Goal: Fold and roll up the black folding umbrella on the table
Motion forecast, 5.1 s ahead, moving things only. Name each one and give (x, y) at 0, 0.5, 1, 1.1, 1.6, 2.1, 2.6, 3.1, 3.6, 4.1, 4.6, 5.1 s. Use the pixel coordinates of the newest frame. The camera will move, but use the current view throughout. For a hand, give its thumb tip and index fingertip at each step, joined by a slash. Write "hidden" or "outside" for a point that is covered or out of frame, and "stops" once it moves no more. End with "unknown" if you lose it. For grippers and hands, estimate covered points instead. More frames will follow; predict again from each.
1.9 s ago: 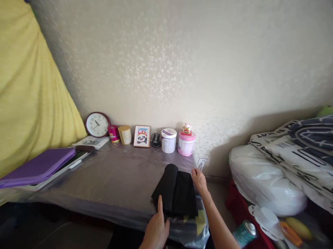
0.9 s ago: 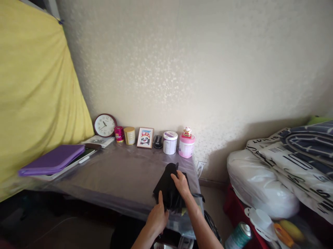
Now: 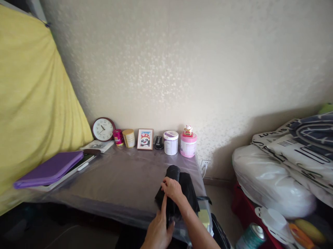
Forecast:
left hand: (170, 221)/(164, 197) (169, 219)/(163, 198) (169, 218)/(162, 196) (169, 219)/(162, 197) (168, 218)/(164, 197) (169, 219)/(163, 197) (169, 217)/(162, 197) (169, 216)/(161, 197) (166, 216)/(158, 200) (168, 218)/(160, 199) stops
right hand: (164, 183)/(163, 184) (167, 192)/(162, 192) (167, 171)/(166, 174) (168, 170)/(167, 172) (171, 170)/(170, 166) (186, 164)/(185, 166) (188, 185)/(187, 184) (169, 181)/(171, 175) (162, 187)/(162, 185) (161, 188)/(159, 189) (165, 188)/(160, 188) (176, 168)/(175, 165)

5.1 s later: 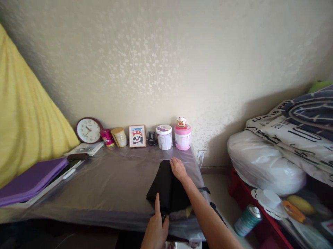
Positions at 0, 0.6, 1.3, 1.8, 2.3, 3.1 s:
right hand: (172, 162)/(170, 160) (185, 174)/(183, 177) (175, 179)/(176, 173) (161, 180)/(163, 173) (157, 186)/(156, 180) (154, 188)/(153, 187)

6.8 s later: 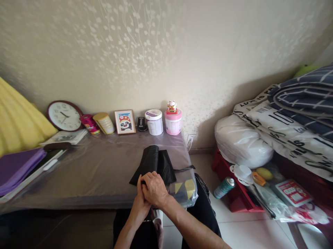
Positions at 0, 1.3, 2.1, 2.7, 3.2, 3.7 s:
right hand: (144, 185)/(142, 183) (154, 146)/(153, 146) (155, 163)/(158, 155) (146, 168)/(146, 161) unknown

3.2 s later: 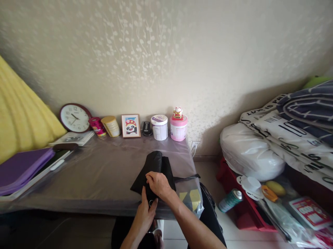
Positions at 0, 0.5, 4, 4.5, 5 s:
black folding umbrella: (153, 176) (152, 176) (156, 175) (161, 180) (165, 185)
left hand: (156, 196)/(144, 187) (156, 196)/(145, 184) (166, 213)/(166, 199) (167, 218)/(164, 201) (176, 221)/(173, 232)

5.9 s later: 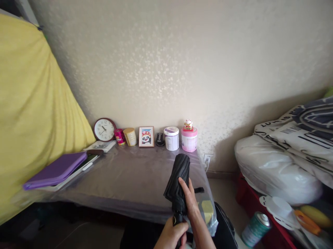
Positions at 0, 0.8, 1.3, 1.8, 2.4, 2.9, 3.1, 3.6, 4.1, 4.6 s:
black folding umbrella: (178, 186) (179, 191) (179, 191) (177, 193) (175, 193) (176, 194) (176, 195) (176, 194) (173, 188) (173, 188)
left hand: (189, 223)/(187, 236) (187, 227)/(187, 227) (183, 227)/(180, 213) (178, 228)/(171, 209) (180, 227)/(173, 209) (182, 232)/(178, 209) (178, 229)/(169, 207) (180, 229)/(175, 209) (163, 217)/(161, 192) (161, 215)/(162, 191)
right hand: (182, 179)/(183, 174) (180, 180)/(178, 177) (179, 180)/(180, 178) (176, 182)/(180, 178) (173, 183)/(177, 180) (177, 182)/(177, 180) (173, 183)/(177, 180) (176, 183)/(177, 182) (173, 182)/(182, 173) (174, 186)/(171, 184)

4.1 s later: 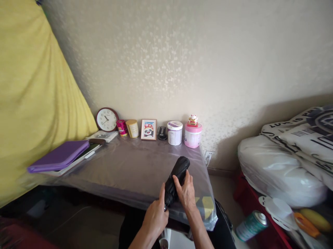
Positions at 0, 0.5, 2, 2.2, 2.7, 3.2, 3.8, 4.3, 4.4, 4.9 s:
black folding umbrella: (174, 183) (174, 183) (174, 184) (173, 183) (172, 183) (172, 183) (172, 183) (173, 182) (172, 181) (164, 176)
left hand: (163, 209)/(162, 185) (161, 207)/(163, 184) (162, 207)/(161, 185) (162, 207)/(160, 185) (162, 208)/(160, 186) (161, 207)/(161, 186) (159, 206)/(164, 185) (161, 204)/(162, 184) (161, 204)/(161, 184) (153, 190)/(147, 177)
right hand: (175, 177)/(184, 169) (176, 181)/(173, 178) (181, 171)/(179, 174) (190, 173)/(188, 177) (179, 175)/(176, 174) (171, 177)/(168, 176) (175, 175)/(174, 178) (192, 176)/(192, 176) stops

